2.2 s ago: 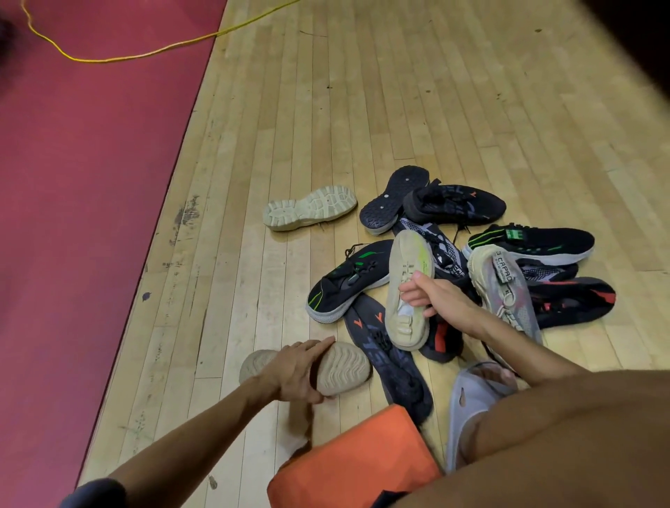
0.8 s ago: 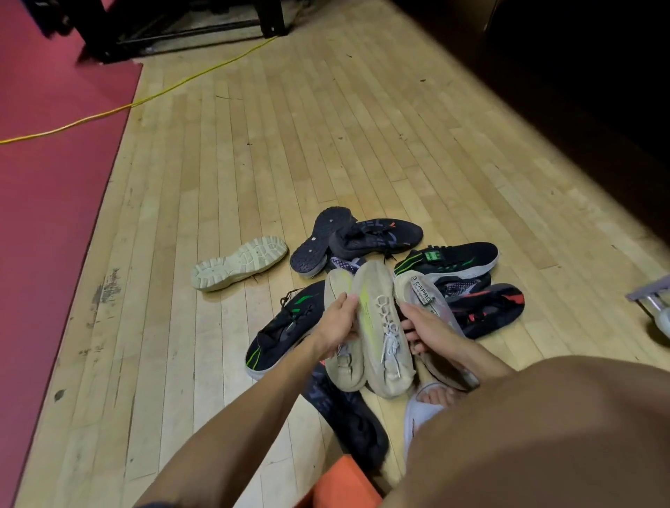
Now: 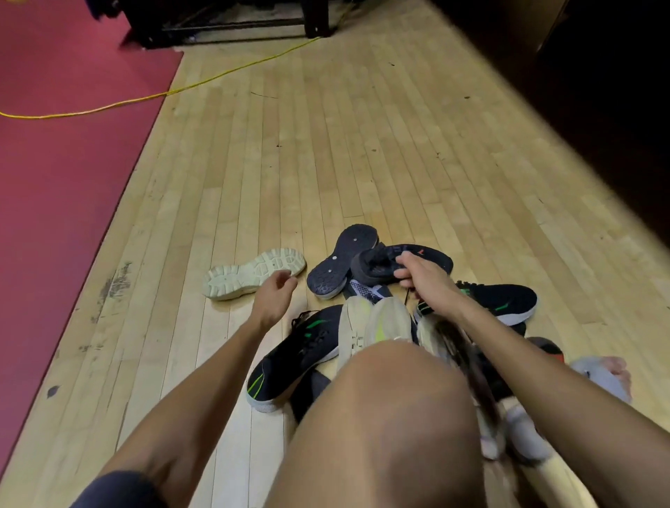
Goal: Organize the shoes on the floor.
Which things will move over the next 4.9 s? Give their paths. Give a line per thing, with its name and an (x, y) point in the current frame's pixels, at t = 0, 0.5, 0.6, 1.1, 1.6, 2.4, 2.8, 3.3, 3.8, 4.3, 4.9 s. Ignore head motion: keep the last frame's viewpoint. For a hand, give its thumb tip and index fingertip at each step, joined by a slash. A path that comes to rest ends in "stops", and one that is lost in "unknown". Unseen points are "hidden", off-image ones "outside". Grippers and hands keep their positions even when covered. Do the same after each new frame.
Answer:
beige sneaker with pink and grey panels: (254, 272) (257, 271) (258, 272) (292, 258) (348, 282) (434, 274) (530, 313) (548, 380) (531, 368) (531, 357) (531, 357)
beige sneaker with pink and grey panels: (461, 372) (461, 372) (461, 372) (461, 372) (461, 372) (461, 372) (461, 372) (461, 372) (461, 372) (461, 372) (476, 406)
beige knit sneaker with a lime stripe: (389, 325) (389, 325) (389, 325) (389, 325) (389, 325) (389, 325) (389, 325) (389, 325) (389, 325) (389, 325) (451, 415)
left hand: (295, 279)/(290, 273) (285, 292)/(264, 249) (279, 295)/(258, 255) (269, 232)/(306, 248) (337, 251)/(356, 273) (420, 241)/(444, 260) (499, 268)/(504, 290) (450, 281)/(454, 289) (440, 292)/(449, 299) (397, 277)/(408, 289) (411, 280)/(426, 312)
right hand: (405, 250)/(390, 258) (366, 247)/(355, 264) (359, 245)/(346, 257) (353, 240)/(342, 249) (372, 260)/(358, 278) (456, 272)/(439, 300) (561, 321)/(537, 340) (574, 389)/(557, 398) (562, 376)/(554, 360) (471, 326)/(474, 308) (488, 315)/(453, 336)

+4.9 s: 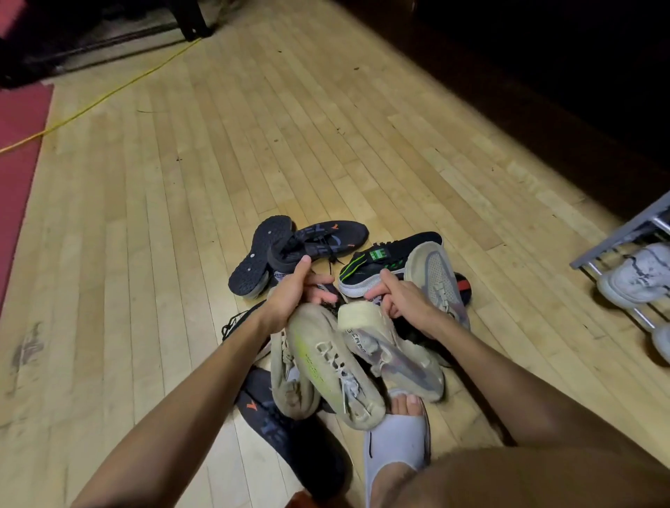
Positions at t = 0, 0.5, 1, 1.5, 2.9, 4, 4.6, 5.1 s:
beige sneaker with pink and grey panels: (438, 290) (438, 290) (438, 290) (438, 290) (466, 305) (468, 308) stops
beige sneaker with pink and grey panels: (389, 351) (386, 382) (379, 430) (379, 430) (379, 430) (379, 430) (379, 430) (381, 436)
beige knit sneaker with a lime stripe: (335, 366) (314, 405) (292, 451) stops
black sneaker with red accents: (459, 291) (459, 291) (459, 291) (459, 291) (405, 319) (405, 320) stops
black sneaker with a white pattern: (302, 291) (302, 291) (302, 291) (302, 291) (312, 279) (315, 268) stops
left hand: (306, 255)/(332, 281) (303, 296)/(326, 325) (263, 277)/(295, 288) (238, 307)/(258, 310) (339, 310)/(338, 287) (346, 278)/(344, 272) (382, 329)/(373, 314) (417, 401)/(393, 353)
right hand: (381, 267)/(361, 295) (372, 303)/(364, 351) (382, 285)/(368, 303) (365, 290)/(354, 304) (433, 278)/(425, 289) (434, 282)/(423, 287) (451, 306)/(434, 312) (468, 317)/(452, 321)

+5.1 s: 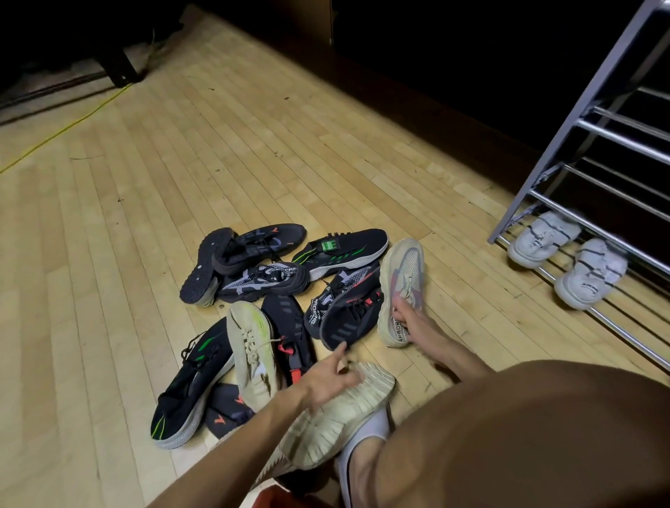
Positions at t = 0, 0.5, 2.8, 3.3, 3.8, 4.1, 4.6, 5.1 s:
beige sneaker with pink and grey panels: (340, 415) (340, 398) (404, 359) (367, 353) stops
left hand: (367, 376)/(344, 341) (370, 395)/(349, 343) (379, 327)/(380, 368) (320, 297)/(339, 313) (246, 295)/(270, 307) (214, 289)/(235, 296) (208, 282)/(197, 273) (218, 287)/(188, 270)
right hand: (395, 292)/(390, 302) (402, 300)/(397, 316) unknown

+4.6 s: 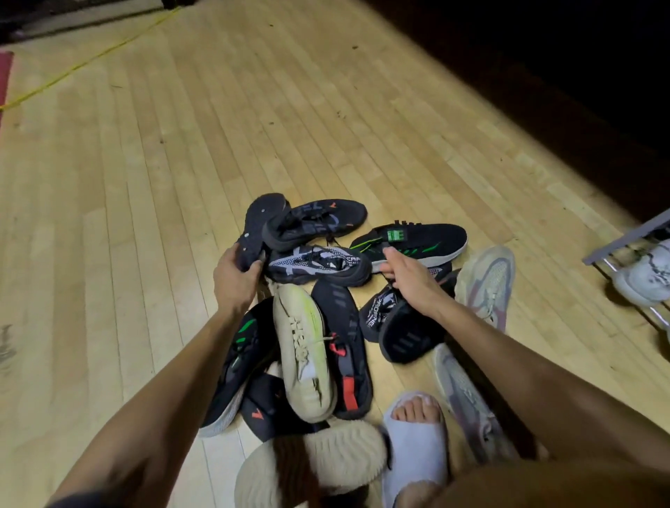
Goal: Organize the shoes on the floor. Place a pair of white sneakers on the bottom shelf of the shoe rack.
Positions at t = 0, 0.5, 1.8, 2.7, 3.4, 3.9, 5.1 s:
white sneaker with a dark sole: (260, 233) (259, 232) (252, 233) outside outside outside outside
left hand: (262, 261)/(248, 247) (268, 265)/(238, 240) (224, 280)/(254, 272) outside outside outside outside
right hand: (387, 247)/(377, 264) (360, 253)/(355, 252) (346, 249)/(332, 263) outside outside outside outside

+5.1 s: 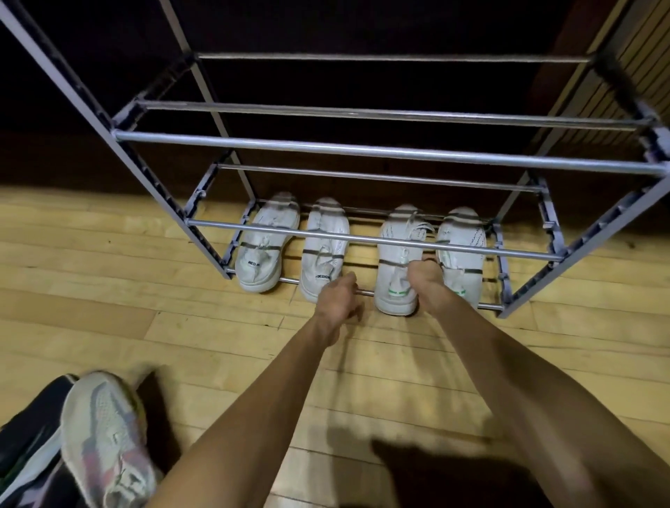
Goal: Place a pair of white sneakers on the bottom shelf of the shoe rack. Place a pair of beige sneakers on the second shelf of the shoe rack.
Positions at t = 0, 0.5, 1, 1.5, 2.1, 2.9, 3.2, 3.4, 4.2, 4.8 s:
beige sneaker with pink and grey panels: outside outside outside outside outside outside (26, 449) outside (210, 287) (286, 202)
white sneaker with a dark sole: (400, 260) (396, 274) stops
left hand: (354, 280)/(363, 289) (199, 353)/(222, 350) outside outside outside outside outside outside (187, 278)/(232, 328) (233, 192)/(261, 206)
right hand: (414, 267)/(407, 270) (335, 287)/(325, 280) (155, 466)/(145, 466) (160, 499)/outside outside outside (94, 423)/(91, 431) (69, 331)/(71, 337) (228, 274)/(223, 303) (306, 190)/(299, 203)

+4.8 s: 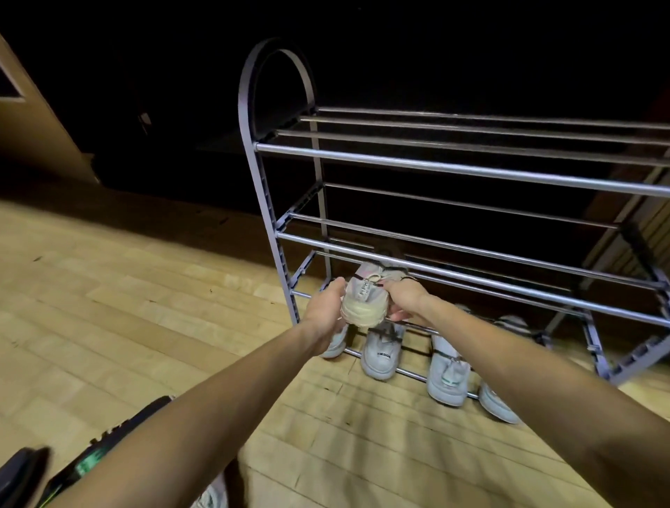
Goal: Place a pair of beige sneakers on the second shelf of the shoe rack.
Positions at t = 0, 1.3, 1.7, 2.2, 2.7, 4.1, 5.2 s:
beige sneaker with pink and grey panels: (213, 494) (213, 494) (213, 494) (213, 494) (213, 494) (264, 426) (340, 284)
beige sneaker with pink and grey panels: (371, 291) (390, 286) stops
left hand: (343, 282)/(360, 295) (368, 277)/(384, 289) (312, 290)/(323, 300) (167, 413)/(176, 416) outside (239, 441)/(254, 464) (320, 280)/(339, 295)
right hand: (387, 285)/(382, 295) (403, 292)/(403, 300) (385, 293)/(383, 311) (292, 380)/(293, 398) (262, 467)/(264, 486) (286, 436)/(284, 460) (355, 284)/(350, 305)

